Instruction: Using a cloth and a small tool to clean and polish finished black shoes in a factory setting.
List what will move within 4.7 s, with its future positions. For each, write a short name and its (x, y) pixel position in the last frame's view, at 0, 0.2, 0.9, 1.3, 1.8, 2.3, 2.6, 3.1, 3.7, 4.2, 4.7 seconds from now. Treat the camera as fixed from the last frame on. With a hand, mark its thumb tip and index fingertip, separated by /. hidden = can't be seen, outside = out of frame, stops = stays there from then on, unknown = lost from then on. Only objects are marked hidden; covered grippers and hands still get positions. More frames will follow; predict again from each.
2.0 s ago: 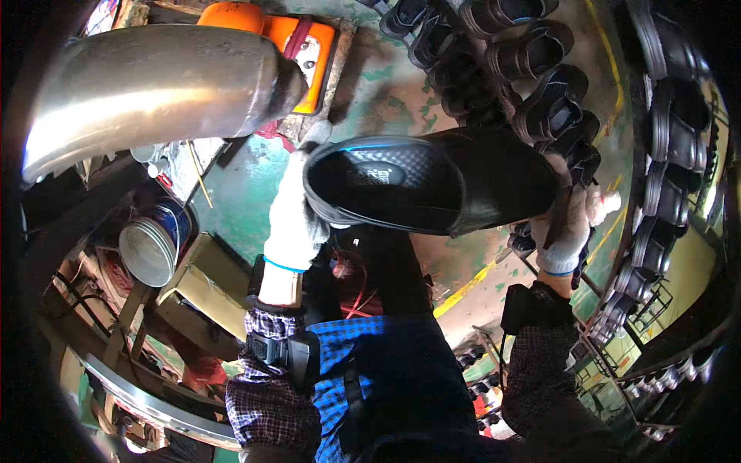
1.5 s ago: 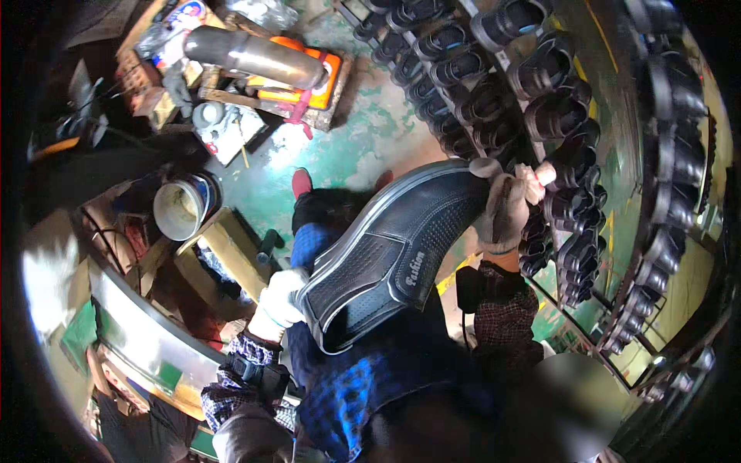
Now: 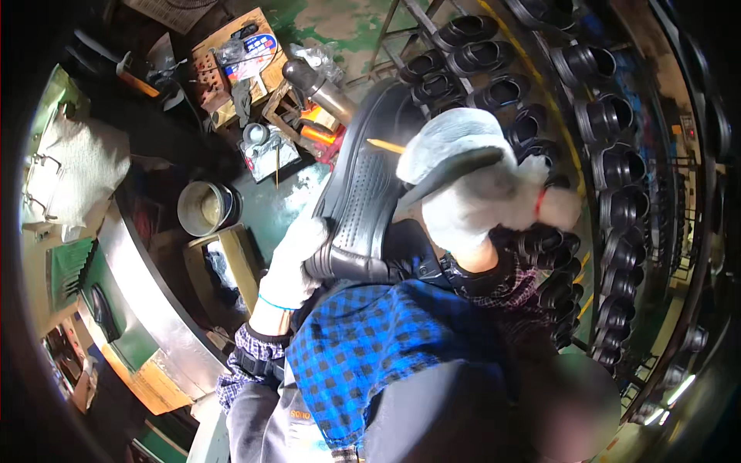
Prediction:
black slip-on shoe: (365, 179) (348, 164) (376, 156) (402, 147) (368, 124) (409, 176) (496, 210) (721, 294) (720, 274) hidden hidden
black slip-on shoe: hidden hidden hidden hidden hidden hidden hidden (707, 337) (701, 340) (446, 226) (368, 186)
yellow pointed stick tool: (387, 146) (346, 170) (387, 255) (480, 189) (525, 221) (526, 257) (556, 321) hidden hidden hidden (410, 189)
dark gray polishing pad: (449, 175) (388, 233) (479, 368) (575, 230) (579, 190) (567, 259) (576, 340) (578, 369) (686, 344) (439, 280) (424, 174)
left hand: (313, 226)/(328, 201) (309, 198)/(328, 190) (308, 155)/(393, 150) (343, 198)/(391, 193) (311, 228)/(328, 226) (318, 188)/(324, 167) (422, 174)/(432, 157) (724, 260)/(703, 309) (683, 302)/(654, 310) (399, 227)/(408, 218) (330, 199)/(333, 191)
right hand: (488, 163)/(493, 171) (419, 221)/(422, 210) (506, 411)/(490, 392) (627, 245)/(604, 249) (606, 181)/(580, 183) (587, 265)/(580, 249) (590, 352)/(589, 338) (583, 377)/(584, 374) (689, 347)/(692, 343) (447, 281)/(439, 276) (414, 172)/(425, 162)

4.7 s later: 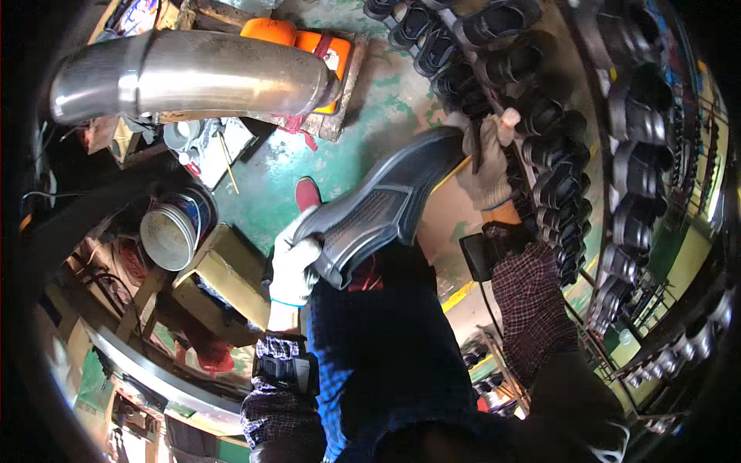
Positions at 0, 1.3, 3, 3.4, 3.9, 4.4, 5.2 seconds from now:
black slip-on shoe: (380, 206) (366, 139) (376, 96) (441, 133) (435, 276) outside hidden
yellow pointed stick tool: (453, 172) (465, 132) (449, 97) (536, 181) (582, 284) hidden hidden
dark gray polishing pad: (475, 144) (468, 80) hidden (568, 144) (579, 227) hidden hidden
left hand: (312, 247)/(316, 209) (275, 179)/(315, 173) (294, 145)/(291, 140) (346, 111)/(364, 104) (305, 271)/(320, 254) outside/(258, 454) unknown
right hand: (457, 141)/(475, 118) (465, 56)/(461, 63) (483, 19)/(472, 16) (569, 126)/(557, 123) (589, 176)/(575, 157) unknown

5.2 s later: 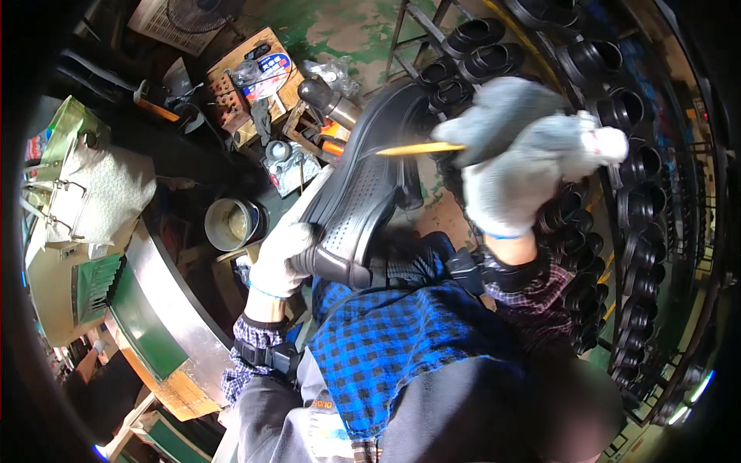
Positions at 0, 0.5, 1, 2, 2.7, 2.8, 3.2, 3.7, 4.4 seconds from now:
black slip-on shoe: (365, 185) (334, 135) (364, 127) (396, 153) (442, 167) (434, 173) (462, 197) (440, 212) hidden
yellow pointed stick tool: (419, 148) (314, 174) (389, 219) hidden hidden (573, 253) (540, 277) (577, 296) hidden
dark gray polishing pad: (506, 130) (340, 224) (484, 230) hidden hidden (588, 215) (573, 250) (600, 267) (610, 404)
left hand: (308, 234)/(328, 183) (291, 167)/(310, 141) (279, 164)/(354, 145) (323, 191)/(368, 198) (340, 219)/(405, 226) (353, 212)/(428, 233) (377, 202)/(451, 241) (341, 215)/(339, 202) unknown
right hand: (507, 124)/(500, 111) (459, 274)/(431, 267) (489, 211)/(448, 188) (394, 223)/(404, 199) (482, 253)/(494, 233) (604, 207)/(602, 200) (582, 244)/(594, 232) (610, 264)/(615, 265) (616, 403)/(614, 404)

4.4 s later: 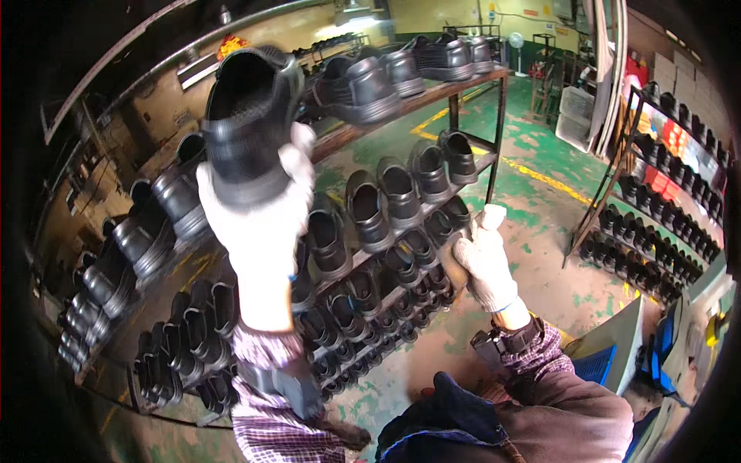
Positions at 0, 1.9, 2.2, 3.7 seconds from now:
black slip-on shoe: (353, 88) (359, 455) (341, 451) (325, 457)
yellow pointed stick tool: hidden (355, 420) (334, 422) (320, 432)
dark gray polishing pad: (454, 260) (340, 419) (316, 417) (295, 426)
left hand: (211, 166)/(254, 130) outside outside outside
right hand: (450, 249)/(456, 244) (325, 414)/(325, 416) (320, 421)/(301, 413) (297, 427)/(298, 427)

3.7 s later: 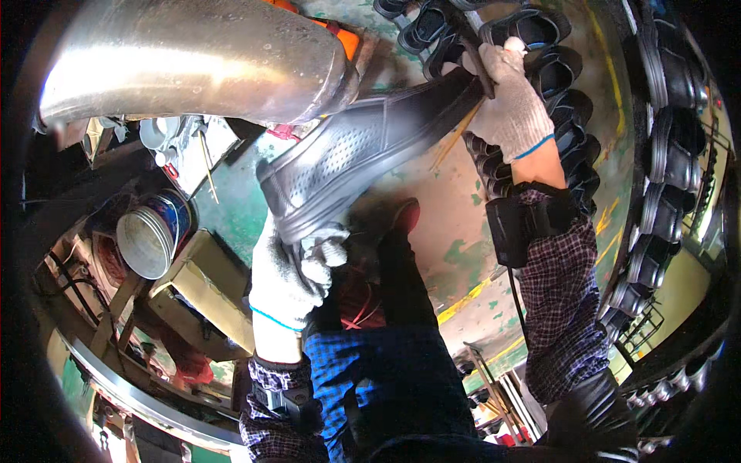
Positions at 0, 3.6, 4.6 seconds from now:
black slip-on shoe: (365, 150) outside outside
dark gray polishing pad: (477, 66) hidden (625, 395)
left hand: (278, 203)/(326, 200) outside outside
right hand: (474, 72)/(467, 68) outside (657, 383)/(641, 377)

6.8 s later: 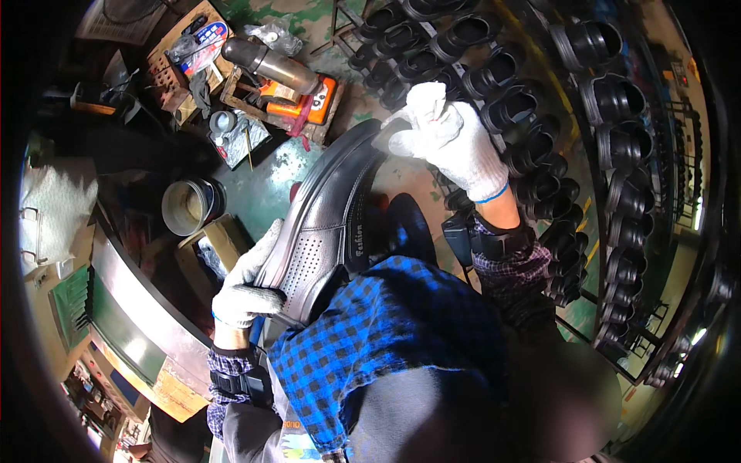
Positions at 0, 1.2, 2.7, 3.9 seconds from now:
black slip-on shoe: (326, 222) (327, 237) (293, 273) (263, 219)
yellow pointed stick tool: hidden (347, 176) (259, 274) (204, 293)
dark gray polishing pad: (391, 134) (427, 117) (267, 209) (227, 264)
left hand: (269, 306)/(279, 226) (274, 313)/(283, 235) (296, 269)/(301, 236) (231, 225)/(254, 205)
right hand: (395, 149)/(412, 123) (462, 86)/(411, 102) (271, 164)/(263, 191) (249, 216)/(222, 283)

